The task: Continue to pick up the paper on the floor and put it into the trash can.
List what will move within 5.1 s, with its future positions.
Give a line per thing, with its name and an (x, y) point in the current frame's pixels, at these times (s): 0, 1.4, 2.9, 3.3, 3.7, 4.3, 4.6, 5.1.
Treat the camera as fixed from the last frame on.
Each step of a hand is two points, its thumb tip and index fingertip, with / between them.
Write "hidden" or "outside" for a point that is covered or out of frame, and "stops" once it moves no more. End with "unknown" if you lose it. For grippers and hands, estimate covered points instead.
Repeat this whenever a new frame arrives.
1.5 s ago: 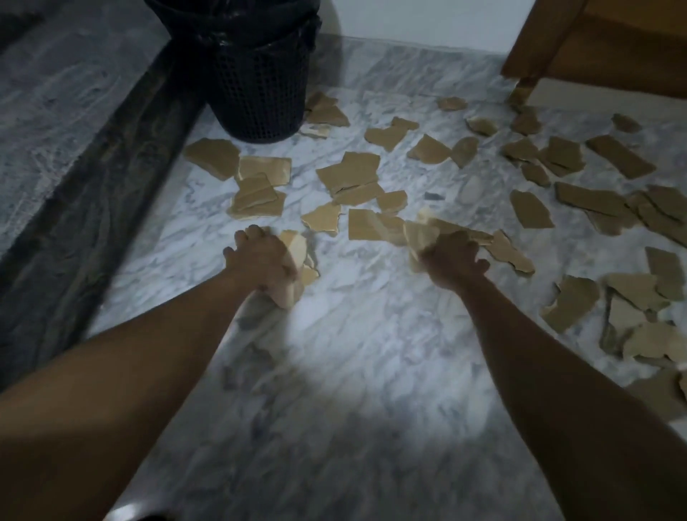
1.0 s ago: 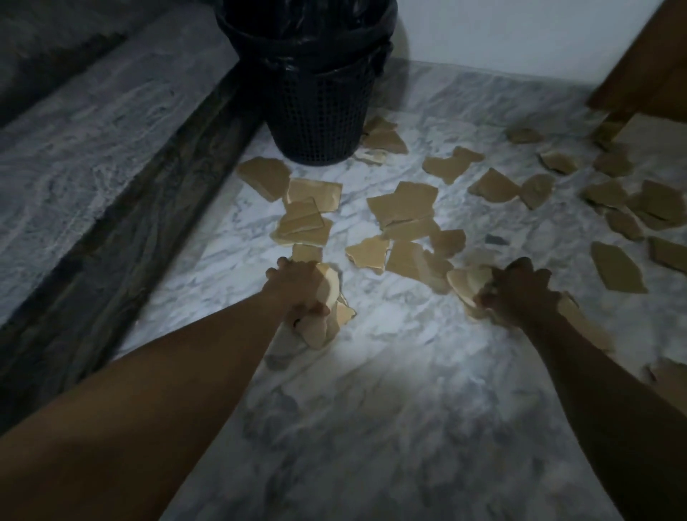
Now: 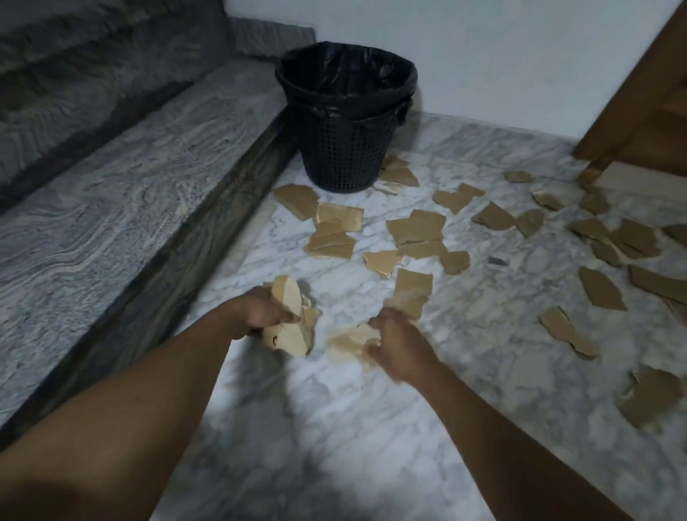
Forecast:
bunch of torn brown paper pieces: (290, 317) (339, 273) (349, 263) (349, 261) (355, 235) (292, 199) (333, 204) (322, 224)
bunch of torn brown paper pieces: (354, 344) (407, 308) (335, 215) (329, 215) (370, 192) (343, 266) (362, 255) (385, 238)
left hand: (301, 320)/(288, 307) (335, 282)/(335, 240) (344, 268)/(323, 240) (348, 269)/(325, 245) (349, 243)/(340, 229) (299, 199)/(287, 207) (336, 199)/(308, 188) (324, 228)/(307, 218)
right hand: (367, 343)/(364, 326) (399, 308)/(424, 294) (332, 217)/(336, 200) (337, 217)/(334, 191) (360, 193)/(377, 184) (343, 263)/(350, 251) (362, 256)/(364, 240) (383, 245)/(386, 218)

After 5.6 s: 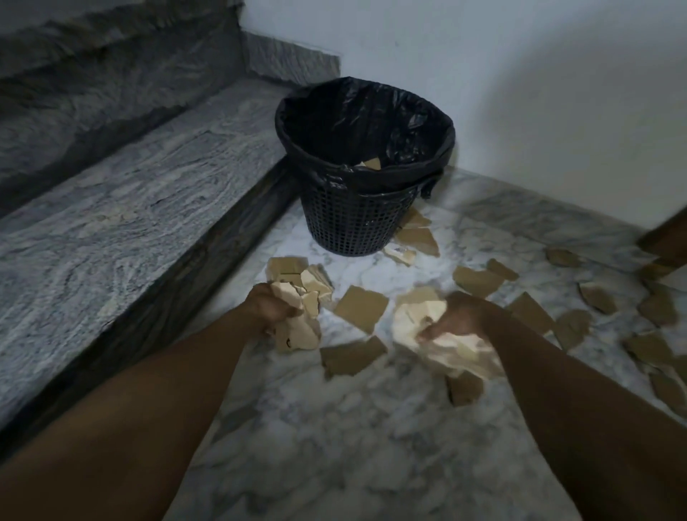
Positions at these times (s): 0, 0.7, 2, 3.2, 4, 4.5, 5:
bunch of torn brown paper pieces: (298, 303) (359, 379) (365, 390) (387, 317) (380, 345) (340, 384) (335, 375)
bunch of torn brown paper pieces: (438, 333) (424, 331) (396, 316) (426, 277) (429, 301) (414, 361) (407, 361)
left hand: (302, 311)/(298, 296) (353, 383)/(342, 338) (356, 390)/(355, 347) (377, 305)/(399, 269) (369, 336)/(396, 294) (324, 378)/(345, 335) (323, 379)/(336, 328)
right hand: (416, 340)/(436, 309) (409, 343)/(426, 326) (379, 318)/(412, 295) (418, 243)/(413, 231) (430, 313)/(417, 260) (424, 374)/(399, 328) (423, 368)/(396, 304)

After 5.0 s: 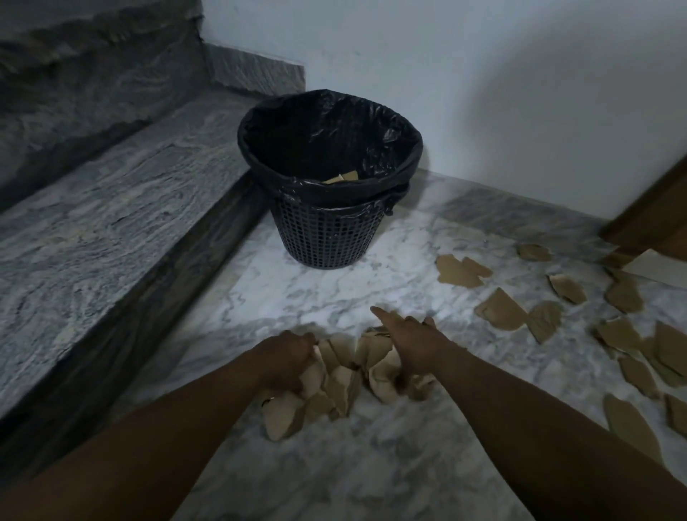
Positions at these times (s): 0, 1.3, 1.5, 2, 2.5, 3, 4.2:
bunch of torn brown paper pieces: (316, 385) (367, 357) (400, 351) (438, 322) (441, 324) (447, 311) (455, 309)
bunch of torn brown paper pieces: (386, 365) (465, 332) (500, 318) (483, 292) (465, 268) (464, 262) (485, 266)
left hand: (303, 390)/(315, 336) (373, 365)/(358, 338) (402, 353)/(390, 327) (449, 320)/(456, 288) (451, 315)/(465, 285) (460, 305)/(452, 280) (462, 306)/(449, 273)
right hand: (403, 371)/(373, 308) (462, 337)/(464, 312) (489, 312)/(499, 307) (507, 285)/(519, 275) (465, 272)/(484, 257) (465, 263)/(477, 253) (484, 267)/(499, 251)

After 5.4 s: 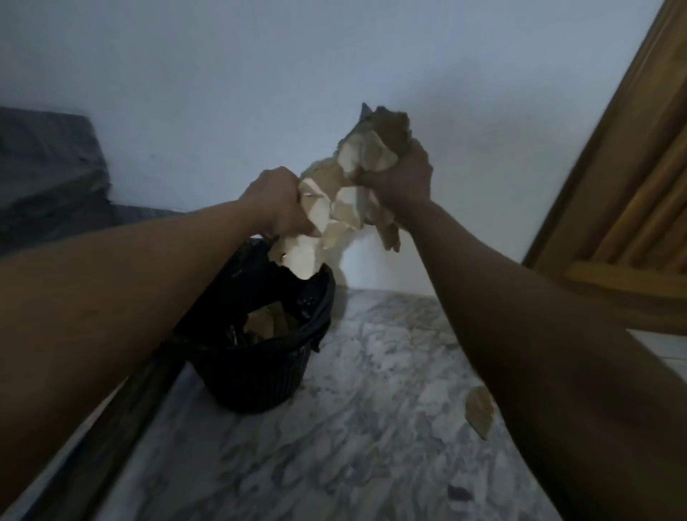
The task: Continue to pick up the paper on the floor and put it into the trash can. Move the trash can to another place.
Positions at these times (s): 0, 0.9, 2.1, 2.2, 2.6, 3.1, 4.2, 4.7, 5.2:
bunch of torn brown paper pieces: (313, 217) (227, 309) hidden hidden hidden hidden hidden hidden hidden
bunch of torn brown paper pieces: (374, 161) (270, 295) hidden hidden hidden hidden hidden hidden hidden
left hand: (324, 235)/(300, 212) (248, 268)/(228, 234) (572, 310)/(568, 310) (639, 323)/(641, 321) outside outside outside outside outside
right hand: (350, 168)/(383, 150) (267, 250)/(293, 229) outside outside outside outside outside outside outside

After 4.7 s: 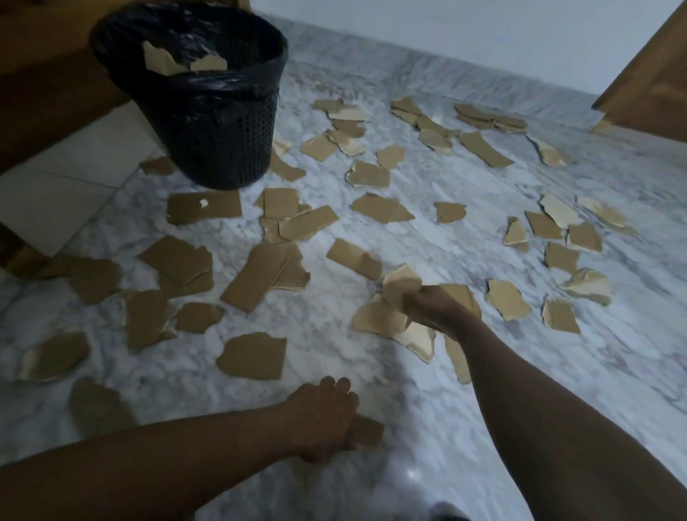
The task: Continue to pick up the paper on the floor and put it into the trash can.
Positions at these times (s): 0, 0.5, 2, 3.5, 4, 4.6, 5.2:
stack of brown cardboard scraps: (356, 432) (339, 430) (258, 294) (301, 290) (295, 303) (274, 319) (104, 437)
stack of brown cardboard scraps: (400, 295) (365, 317) (386, 314) (385, 324) (346, 273) (333, 273) (190, 380)
left hand: (347, 431)/(344, 397) (322, 423)/(330, 405) (265, 298)/(251, 284) (310, 295)/(299, 264) (304, 308)/(270, 265) (284, 318)/(257, 296) (126, 418)/(87, 400)
right hand: (403, 299)/(409, 306) (369, 331)/(372, 295) (372, 313)/(399, 282) (376, 327)/(387, 296) (331, 268)/(359, 254) (324, 273)/(327, 257) (168, 387)/(170, 358)

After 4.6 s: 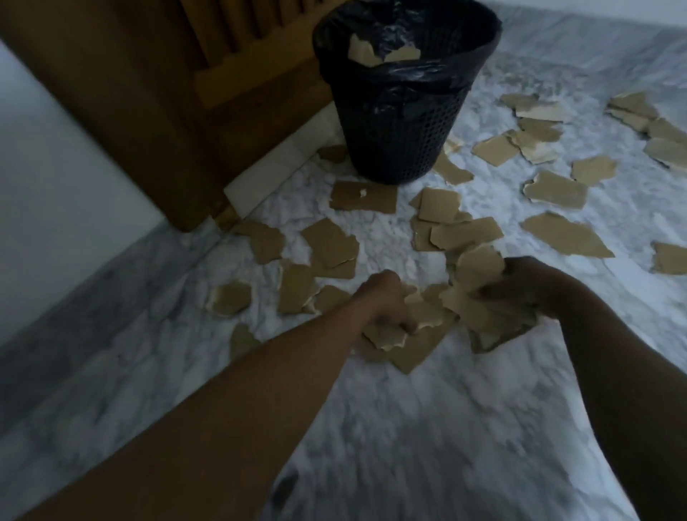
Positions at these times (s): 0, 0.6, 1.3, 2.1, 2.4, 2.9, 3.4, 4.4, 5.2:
stack of brown cardboard scraps: (406, 328) (246, 378) (236, 328) (247, 323) (246, 328) (261, 287) (270, 308) (277, 314) (287, 305)
stack of brown cardboard scraps: (485, 299) (318, 358) (301, 287) (336, 296) (329, 314) (321, 327) (340, 261) (306, 249) (313, 237)
left hand: (418, 331)/(394, 298) (264, 370)/(241, 341) (226, 325)/(216, 277) (237, 317)/(233, 282) (237, 328)/(234, 287) (253, 289)/(263, 229) (268, 305)/(273, 256) (275, 310)/(266, 270) (284, 301)/(272, 265)
right hand: (475, 296)/(481, 279) (301, 358)/(306, 331) (288, 273)/(310, 273) (317, 289)/(344, 279) (314, 308)/(340, 291) (312, 319)/(327, 308) (330, 252)/(347, 248) (298, 251)/(307, 222) (301, 230)/(319, 219)

